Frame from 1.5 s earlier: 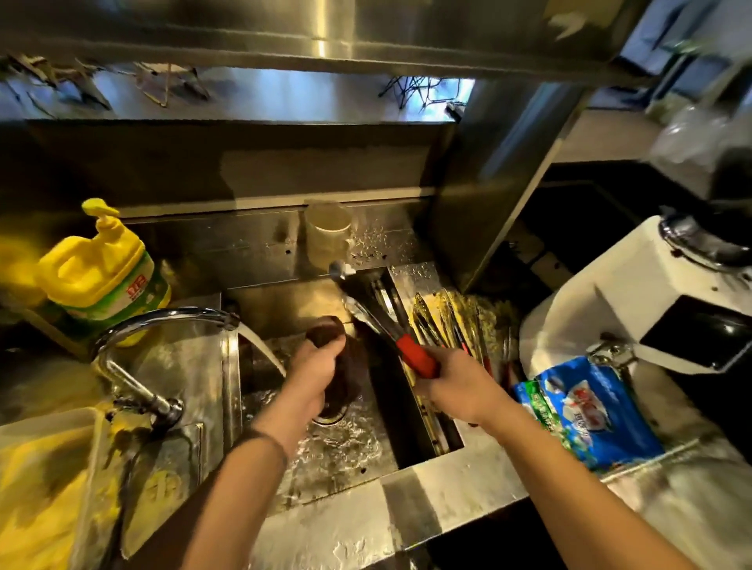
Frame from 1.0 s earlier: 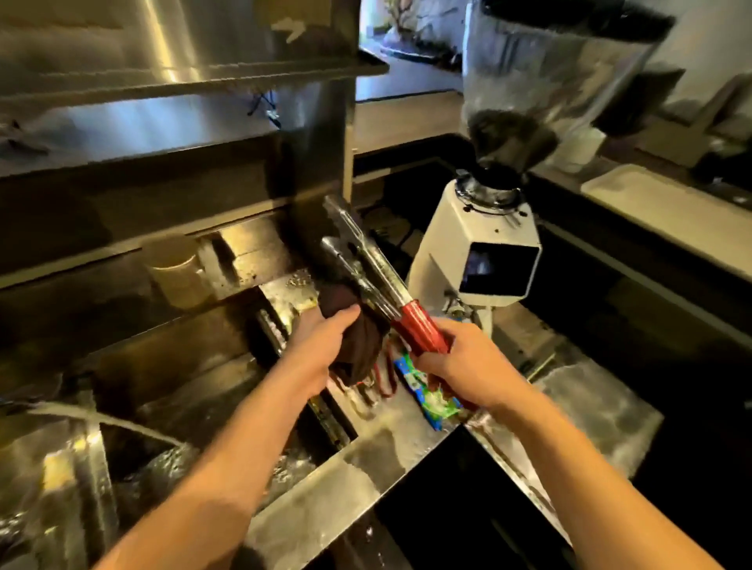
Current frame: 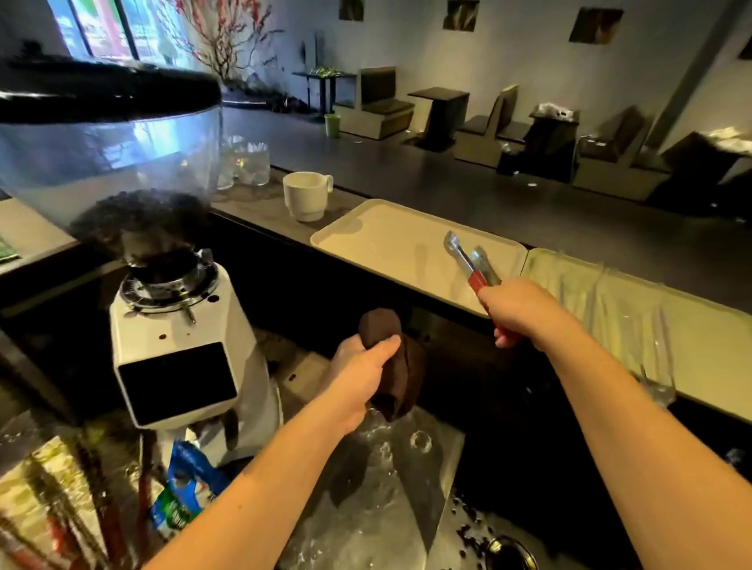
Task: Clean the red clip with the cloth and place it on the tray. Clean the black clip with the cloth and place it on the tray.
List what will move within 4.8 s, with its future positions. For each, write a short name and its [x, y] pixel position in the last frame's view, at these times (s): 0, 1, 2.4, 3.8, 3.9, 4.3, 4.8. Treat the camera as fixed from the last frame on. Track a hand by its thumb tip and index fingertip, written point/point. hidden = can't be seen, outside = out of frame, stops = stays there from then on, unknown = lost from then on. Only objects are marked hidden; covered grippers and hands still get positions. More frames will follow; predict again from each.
dark brown cloth: [394, 364] [298, 401] outside outside outside outside outside
red-handled tongs: [482, 282] [461, 288] hidden hidden hidden hidden hidden
red-handled tongs: [56, 517] [56, 517] [50, 510] outside outside outside outside
left hand: [401, 333]/[398, 335] [297, 375]/[303, 371] outside unknown
right hand: [482, 291]/[488, 310] [348, 331]/[353, 339] [48, 552]/[53, 534] outside outside outside outside

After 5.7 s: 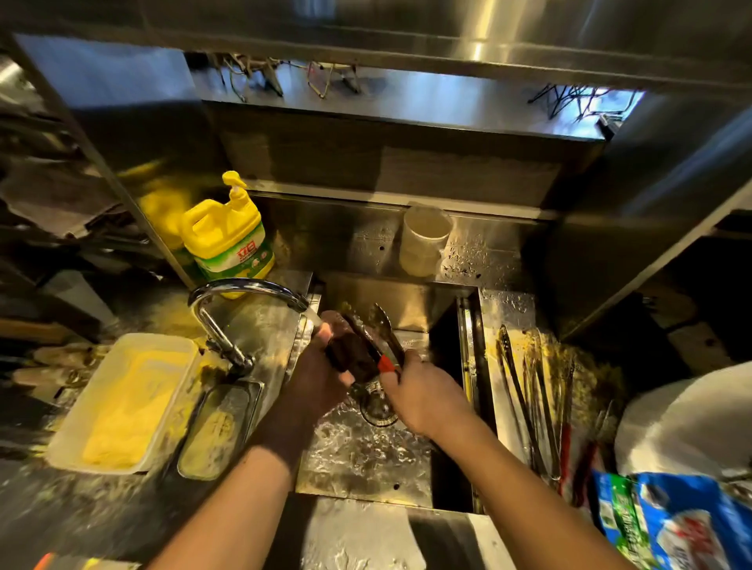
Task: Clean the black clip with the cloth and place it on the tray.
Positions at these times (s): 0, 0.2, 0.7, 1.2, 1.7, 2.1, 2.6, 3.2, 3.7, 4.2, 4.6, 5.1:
dark brown cloth: [350, 350] [349, 349] [351, 349] [347, 351] [340, 352] [354, 352] [323, 352] [383, 354] [567, 434] outside outside outside
red-handled tongs: [385, 358] [390, 369] [382, 366] [381, 372] [375, 368] [374, 356] [410, 364] [444, 351] [656, 483] outside outside outside
left hand: [330, 325]/[351, 324] [337, 314]/[348, 326] [347, 333]/[358, 331] [342, 340]/[355, 339] [344, 332]/[348, 335] [346, 333]/[352, 331] [331, 337]/[326, 348] [385, 335]/[385, 330] [588, 412]/[594, 412] outside outside outside
right hand: [384, 367]/[400, 375] [381, 396]/[387, 384] [382, 397]/[380, 393] [389, 402]/[383, 398] [386, 407]/[382, 385] [378, 395]/[383, 371] [411, 402]/[418, 376] [443, 384]/[441, 365] [653, 550]/[635, 513] outside unknown

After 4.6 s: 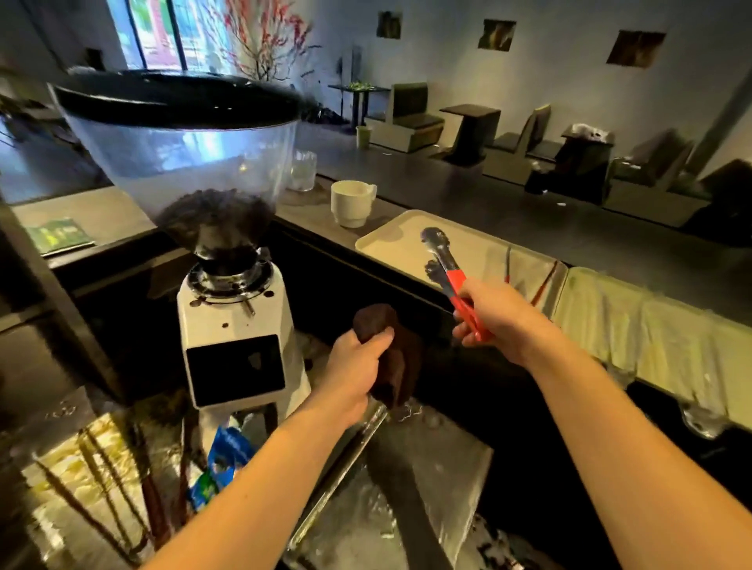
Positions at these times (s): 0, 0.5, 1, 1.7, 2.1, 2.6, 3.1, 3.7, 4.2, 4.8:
dark brown cloth: [390, 355] [397, 342] [372, 350] outside outside outside outside outside outside outside
red-handled tongs: [456, 288] [466, 274] [470, 268] [470, 268] hidden hidden hidden hidden hidden hidden
black-handled tongs: [94, 499] [94, 499] [94, 499] [94, 499] [94, 499] [95, 481] [3, 499] outside outside outside
left hand: [391, 330]/[392, 324] [401, 319]/[404, 311] [374, 328]/[378, 319] [93, 548]/[103, 538] outside outside outside outside outside outside
right hand: [458, 291]/[449, 305] [444, 283]/[464, 271] [420, 277]/[431, 285] [152, 483]/[158, 493] [115, 529]/[128, 520] [118, 517]/[134, 500] outside/[23, 498] outside outside outside

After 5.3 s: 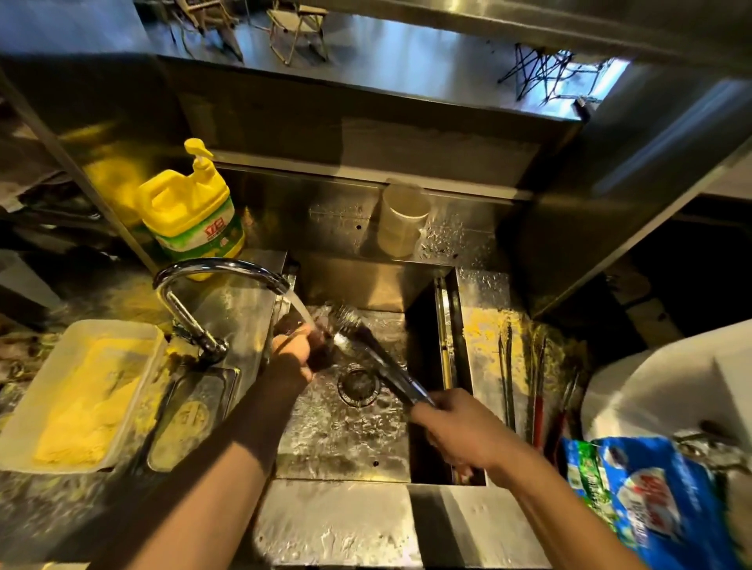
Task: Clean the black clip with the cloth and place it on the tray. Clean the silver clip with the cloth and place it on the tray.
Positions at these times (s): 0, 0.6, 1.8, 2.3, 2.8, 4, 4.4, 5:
dark brown cloth: [308, 343] [336, 348] [345, 345] [298, 332] [360, 366] outside outside outside
black-handled tongs: [394, 374] [381, 360] [361, 356] [392, 377] [433, 358] outside outside outside
left hand: [320, 327]/[315, 329] [314, 323]/[332, 324] [330, 335]/[341, 328] [313, 324]/[303, 327] [368, 344]/[362, 347] outside outside outside
right hand: [407, 405]/[416, 426] [390, 398]/[384, 378] [378, 393]/[374, 397] [415, 417]/[408, 410] [464, 397]/[458, 358] outside outside outside

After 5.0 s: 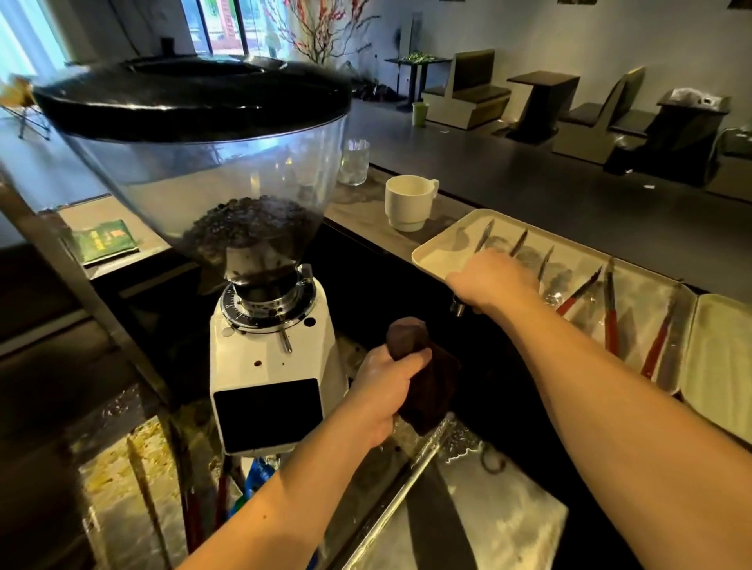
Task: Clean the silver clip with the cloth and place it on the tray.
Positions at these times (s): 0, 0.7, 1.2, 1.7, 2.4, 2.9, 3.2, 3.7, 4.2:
dark brown cloth: [423, 374] [382, 477] outside outside outside outside outside outside outside
silver tongs: [159, 494] [159, 494] [159, 494] [168, 504] [65, 541] outside outside outside outside
left hand: [430, 349]/[434, 343] [387, 456]/[389, 446] outside outside outside outside outside outside outside
right hand: [456, 276]/[475, 279] [395, 401]/[401, 413] [182, 547]/[192, 557] [152, 554]/[191, 519] outside outside outside outside outside

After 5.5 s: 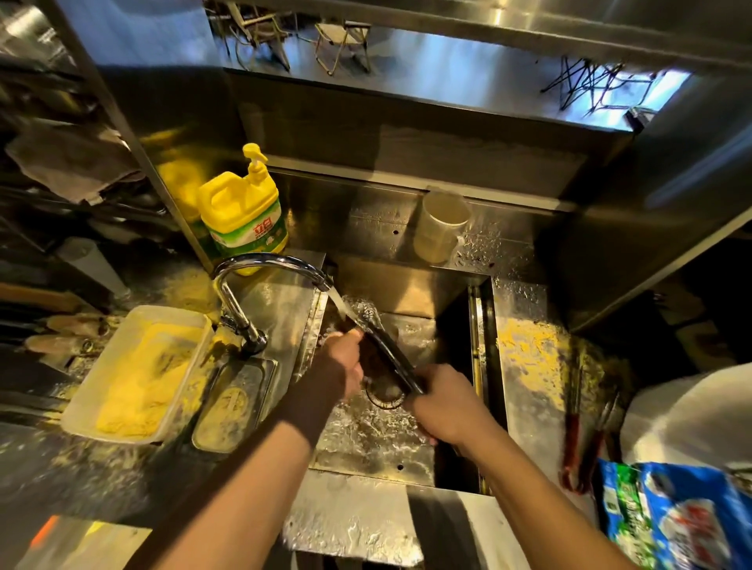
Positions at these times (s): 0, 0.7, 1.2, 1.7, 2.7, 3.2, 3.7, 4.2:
dark brown cloth: [367, 356] [372, 356] [348, 358] [393, 367] outside hidden hidden hidden
silver tongs: [394, 358] [396, 361] [454, 375] [473, 373] outside hidden hidden hidden
left hand: [359, 334]/[367, 334] [373, 341]/[382, 339] [355, 342]/[351, 345] [403, 348]/[400, 346] outside unknown
right hand: [416, 408]/[407, 400] [418, 405]/[409, 404] [459, 417]/[457, 421] [492, 414]/[482, 388] outside unknown

